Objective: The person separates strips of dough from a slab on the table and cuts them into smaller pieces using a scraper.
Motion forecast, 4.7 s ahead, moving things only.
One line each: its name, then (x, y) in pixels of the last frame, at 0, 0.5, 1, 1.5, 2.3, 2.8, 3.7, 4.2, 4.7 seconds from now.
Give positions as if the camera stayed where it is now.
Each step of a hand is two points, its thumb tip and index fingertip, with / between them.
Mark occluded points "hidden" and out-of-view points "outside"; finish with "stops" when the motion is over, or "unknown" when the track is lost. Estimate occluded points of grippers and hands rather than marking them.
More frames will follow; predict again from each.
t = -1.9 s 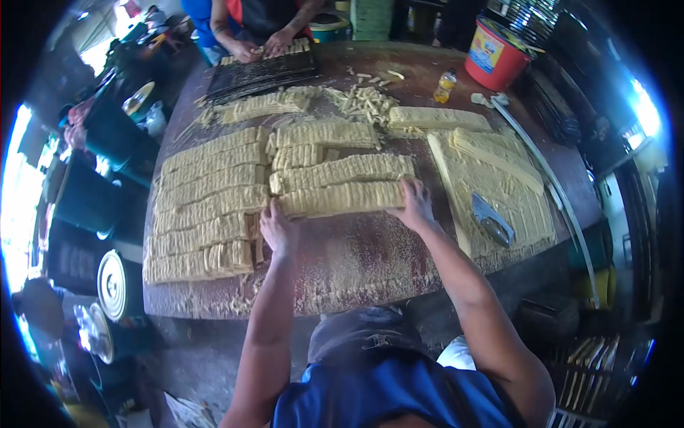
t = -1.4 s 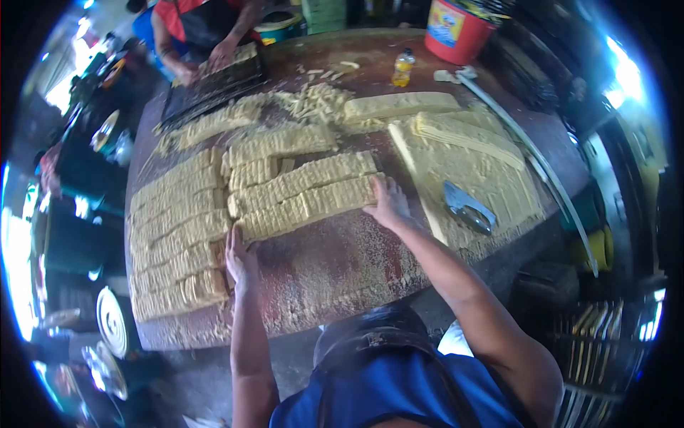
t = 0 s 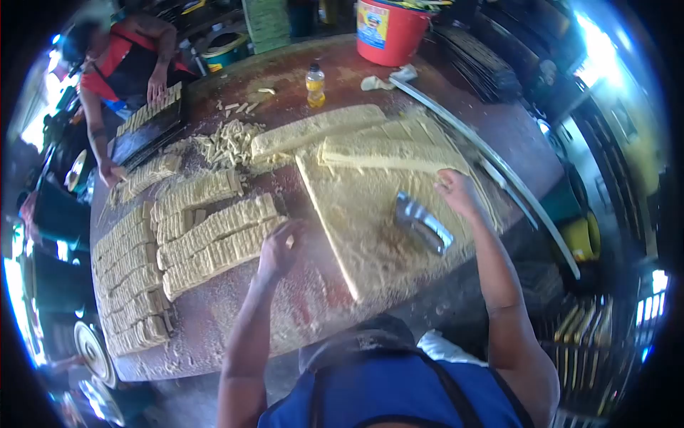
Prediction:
long layered dough strip: (389, 154) (391, 157) (393, 155) (393, 156) (322, 230) (255, 308) (262, 325) stops
metal dough scraper: (423, 224) (423, 224) (423, 224) (423, 224) (423, 224) (423, 224) (423, 224) (413, 209) (341, 284)
left hand: (303, 237)/(304, 225) (368, 159)/(352, 144) (371, 159)/(352, 150) (369, 161)/(348, 154) (291, 259)/(281, 249) (217, 337)/(199, 309) (322, 320)/(312, 288) (318, 323)/(306, 294) (322, 308)/(315, 287)
right hand: (434, 185)/(439, 172) (440, 167)/(434, 151) (438, 166)/(432, 155) (438, 166)/(428, 154) (371, 212)/(365, 195) (294, 302)/(288, 270) (352, 272)/(353, 248) (413, 222)/(416, 200) (341, 302)/(348, 293)

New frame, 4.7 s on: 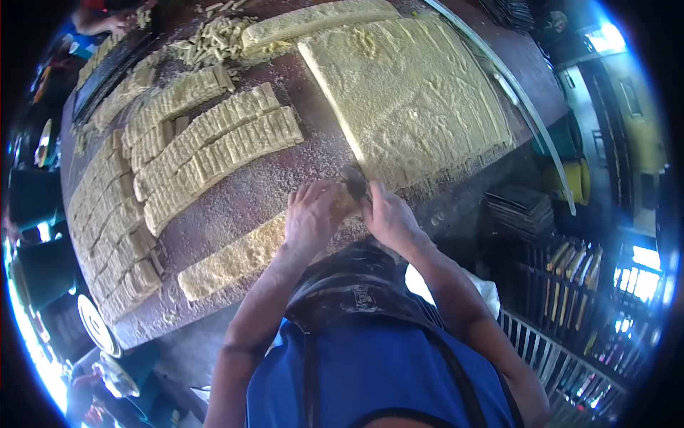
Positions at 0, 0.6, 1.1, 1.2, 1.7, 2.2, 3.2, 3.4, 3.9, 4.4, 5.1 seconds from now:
metal dough scraper: (357, 184) (335, 183) (430, 154) (437, 157) (427, 174) (359, 191) (322, 201) (331, 206) (323, 203) (313, 214) (307, 224)
left hand: (343, 212)/(335, 185) (333, 210)/(331, 199) (352, 195)/(343, 178) (351, 192)/(343, 174) (231, 42)/(187, 48) (329, 208)/(326, 191) (314, 214)/(315, 207) (309, 214)/(309, 205) (304, 218)/(303, 207) (296, 223)/(295, 214) (283, 230)/(284, 215)
right hand: (366, 203)/(374, 192) (347, 199)/(349, 188) (440, 164)/(444, 152) (447, 172)/(449, 164) (439, 191)/(437, 171) (360, 212)/(371, 198) (333, 223)/(337, 208) (334, 229)/(343, 212) (325, 224)/(335, 210) (318, 227)/(325, 212) (305, 247)/(316, 231)

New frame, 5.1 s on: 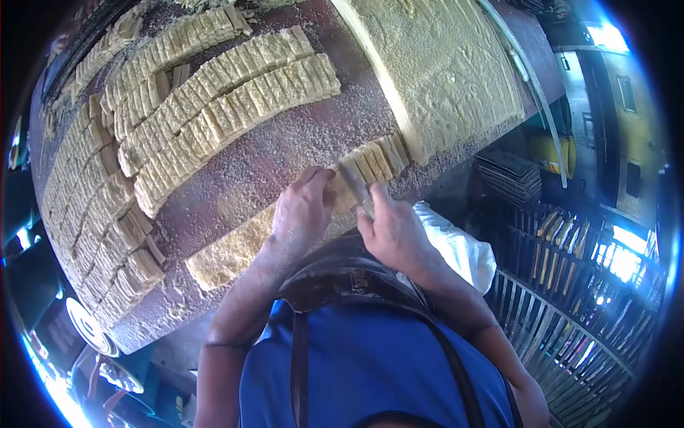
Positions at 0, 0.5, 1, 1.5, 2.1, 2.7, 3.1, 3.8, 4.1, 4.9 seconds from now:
metal dough scraper: (358, 187) (341, 189) (346, 205) (335, 203) (327, 212) (317, 219) (311, 214) (298, 229) (288, 215) (279, 239)
left hand: (327, 195)/(329, 178) (321, 196)/(326, 187) (321, 203)/(320, 184) (314, 206)/(311, 188) (301, 208)/(300, 195) (294, 213)/(293, 198) (284, 220)/(286, 205) (276, 223)/(274, 209) (276, 228)/(272, 214) (259, 235)/(260, 224)
right hand: (361, 215)/(372, 195) (350, 207)/(355, 174) (354, 239)/(366, 213) (346, 231)/(358, 217) (335, 243)/(347, 228) (328, 256)/(340, 242) (318, 247)/(332, 234) (307, 260)/(320, 244) (295, 235)/(307, 221) (285, 269)/(301, 253)

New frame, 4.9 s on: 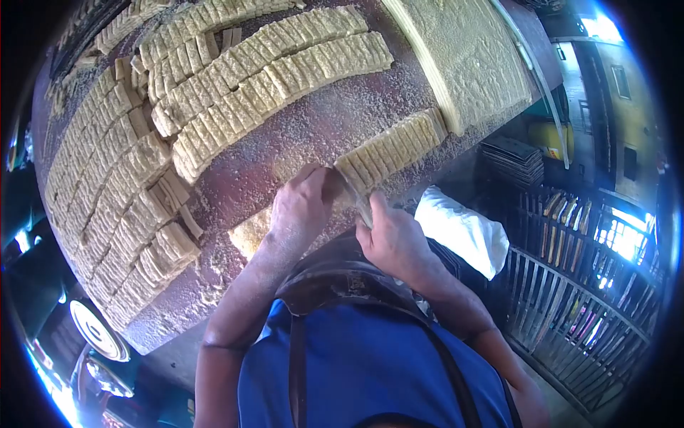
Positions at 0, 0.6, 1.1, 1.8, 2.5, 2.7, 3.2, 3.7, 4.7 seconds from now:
long layered dough strip: (337, 182) (334, 183) (332, 185) (335, 183) (326, 186) (325, 187) (325, 187) (320, 190) (311, 200)
metal dough scraper: (353, 193) (345, 199) (339, 197) (321, 195) (318, 200) (315, 224) (308, 226) (300, 222) (279, 224)
left hand: (326, 193)/(328, 181) (318, 199)/(317, 184) (312, 208)/(310, 186) (304, 211)/(301, 190) (295, 213)/(295, 195) (291, 217)/(292, 201) (285, 223)/(284, 205) (279, 230)/(276, 209) (263, 234)/(264, 219)
right hand: (360, 223)/(376, 207) (353, 233)/(368, 216) (344, 229)/(359, 211) (327, 218)/(338, 196) (324, 237)/(338, 220) (324, 260)/(338, 242) (315, 263)/(329, 248) (308, 256)/(323, 238) (284, 242)/(295, 226)

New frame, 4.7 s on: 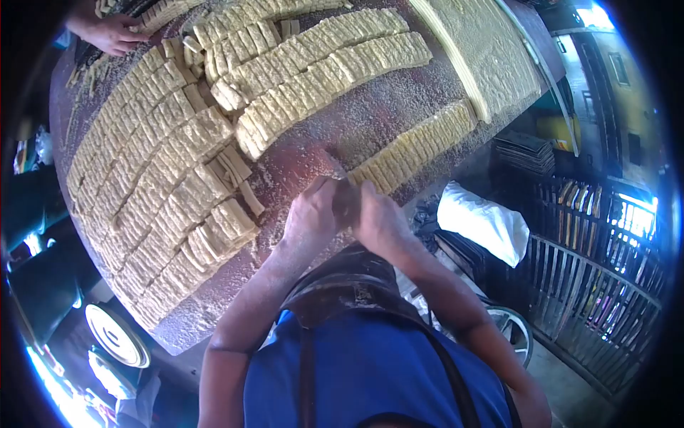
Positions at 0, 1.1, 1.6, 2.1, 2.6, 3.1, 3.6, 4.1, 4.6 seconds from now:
metal dough scraper: (348, 196) (353, 208) (335, 198) (334, 214) (335, 231) (329, 205) (309, 206) (316, 224) (302, 181)
left hand: (335, 205)/(337, 190) (326, 217)/(325, 194) (321, 213)/(320, 198) (315, 215)/(317, 199) (310, 223)/(308, 202) (308, 218)/(307, 204) (301, 220)/(301, 210) (297, 219)/(295, 208) (294, 216)/(292, 212)
right hand: (353, 213)/(364, 197) (358, 238)/(370, 221) (338, 223)/(350, 209) (333, 240)/(346, 224) (337, 263)/(353, 247) (329, 241)/(344, 223) (309, 237)/(322, 221) (319, 256)/(335, 240) (303, 210)/(318, 200)

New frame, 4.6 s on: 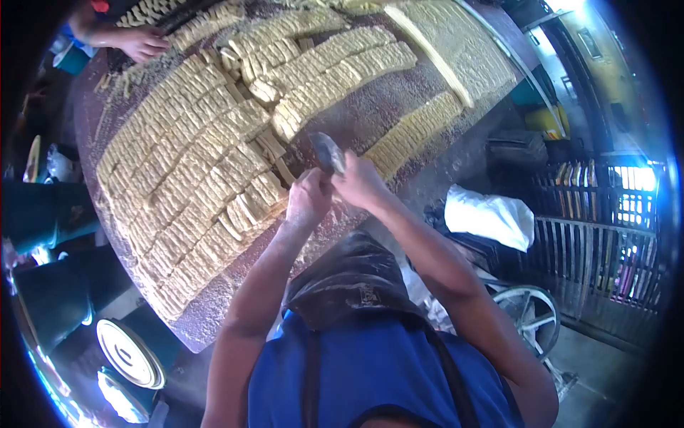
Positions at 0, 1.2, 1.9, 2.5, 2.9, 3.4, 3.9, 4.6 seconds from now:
long layered dough strip: (398, 148) (391, 142) (391, 142) (391, 142) (391, 142) (391, 142) (388, 134) (371, 98)
metal dough scraper: (329, 155) (468, 140) (470, 68) (472, 54) (478, 60) stops
left hand: (324, 184)/(323, 181) (321, 178)/(308, 174) (341, 2)/outside (328, 202)/(314, 201) (337, 87)/(320, 94) (353, 117)/(328, 97) (357, 184)/(334, 160) (361, 144)/(344, 123)
right hand: (332, 175)/(344, 169) (479, 154)/(480, 148) (483, 78)/(480, 75) (479, 74)/(480, 61) (490, 108)/(489, 95) (470, 113)/(465, 89) (430, 121)/(435, 83) (444, 121)/(446, 101)

